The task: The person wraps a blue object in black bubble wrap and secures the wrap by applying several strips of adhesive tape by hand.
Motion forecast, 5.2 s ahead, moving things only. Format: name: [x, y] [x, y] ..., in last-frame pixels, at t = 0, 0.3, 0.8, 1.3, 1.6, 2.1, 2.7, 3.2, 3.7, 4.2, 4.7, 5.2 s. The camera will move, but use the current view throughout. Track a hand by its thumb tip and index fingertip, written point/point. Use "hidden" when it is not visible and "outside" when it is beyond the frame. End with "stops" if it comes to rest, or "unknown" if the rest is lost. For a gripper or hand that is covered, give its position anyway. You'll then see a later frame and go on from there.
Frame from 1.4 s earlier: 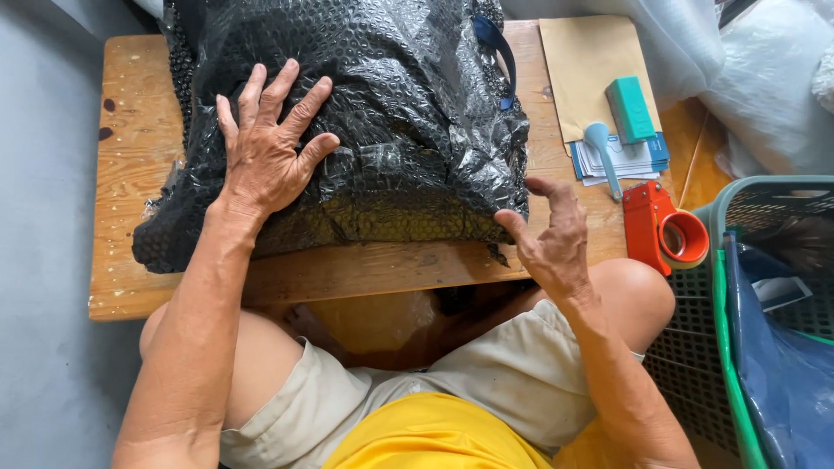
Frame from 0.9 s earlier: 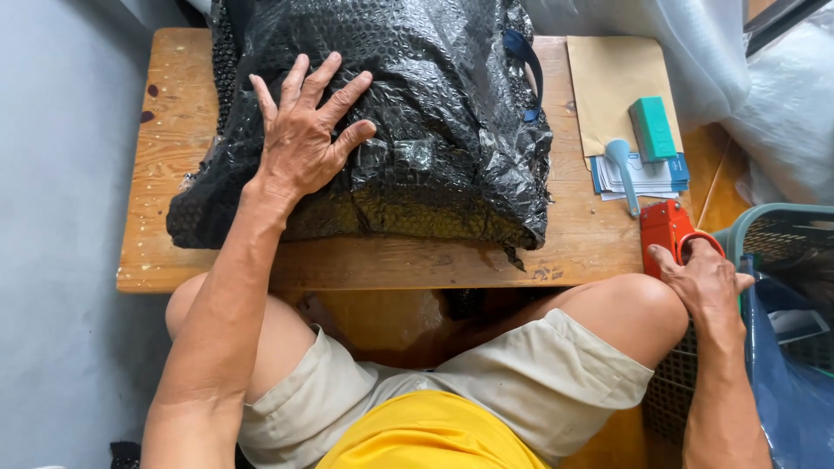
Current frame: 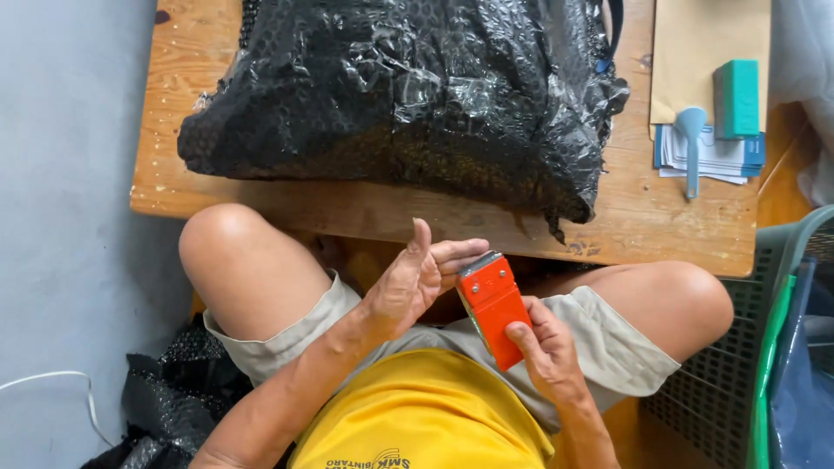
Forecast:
red tape dispenser: [496, 313] [455, 328] [447, 333] [484, 273] [718, 244] [707, 224] [689, 237] stops
strip of clear adhesive tape: hidden hidden [416, 272] [438, 254] [457, 240] [499, 205] [473, 197] [577, 168] [466, 93] [417, 81] [457, 70] [449, 78]
left hand: [414, 226]/[485, 246] [428, 271]/[443, 260] [399, 258]/[399, 229] [515, 330]/[531, 313] [578, 331]/[614, 320] [419, 178]/[459, 131] [401, 218]/[439, 149] [371, 108]/[305, 40] [426, 129]/[398, 63] [397, 95]/[382, 73] [436, 74]/[425, 53] [426, 86]/[419, 59]
right hand: [512, 326]/[500, 310] [476, 342]/[466, 331] [449, 373]/[463, 351] [481, 335]/[496, 317] [656, 250]/[716, 257] [679, 257]/[717, 241] [505, 220]/[495, 220] [634, 180]/[644, 181] [483, 82]/[506, 75] [445, 95]/[434, 101] [468, 82]/[482, 78] [487, 69]/[505, 51]

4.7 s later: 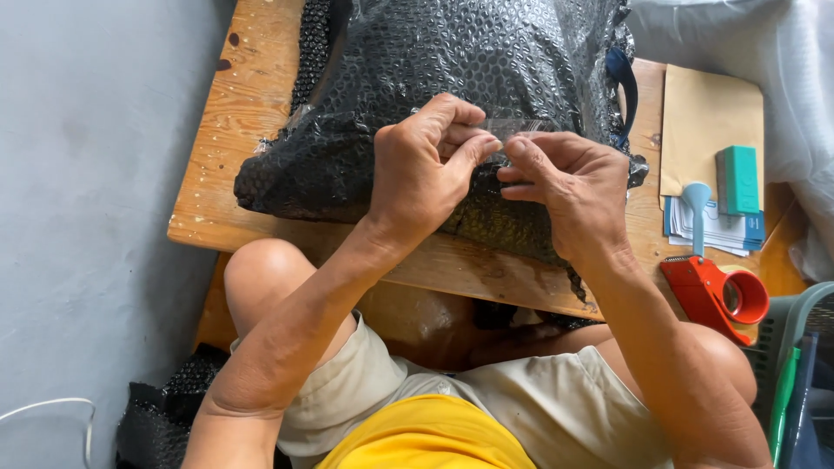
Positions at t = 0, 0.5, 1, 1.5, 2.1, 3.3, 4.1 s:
strip of clear adhesive tape: [508, 133] [498, 138] [498, 143] [489, 151] [468, 141] [450, 139] hidden
left hand: [492, 135]/[485, 117] [479, 142]/[476, 120] [474, 145]/[468, 76] [466, 145]/[449, 75] [466, 136]/[408, 69] [427, 94]/[416, 80] [433, 120]/[435, 120]
right hand: [515, 143]/[523, 141] [531, 134]/[545, 121] [520, 143]/[551, 125] [511, 147]/[540, 128] [465, 165]/[472, 130] [441, 198]/[468, 135] [440, 201]/[448, 131]

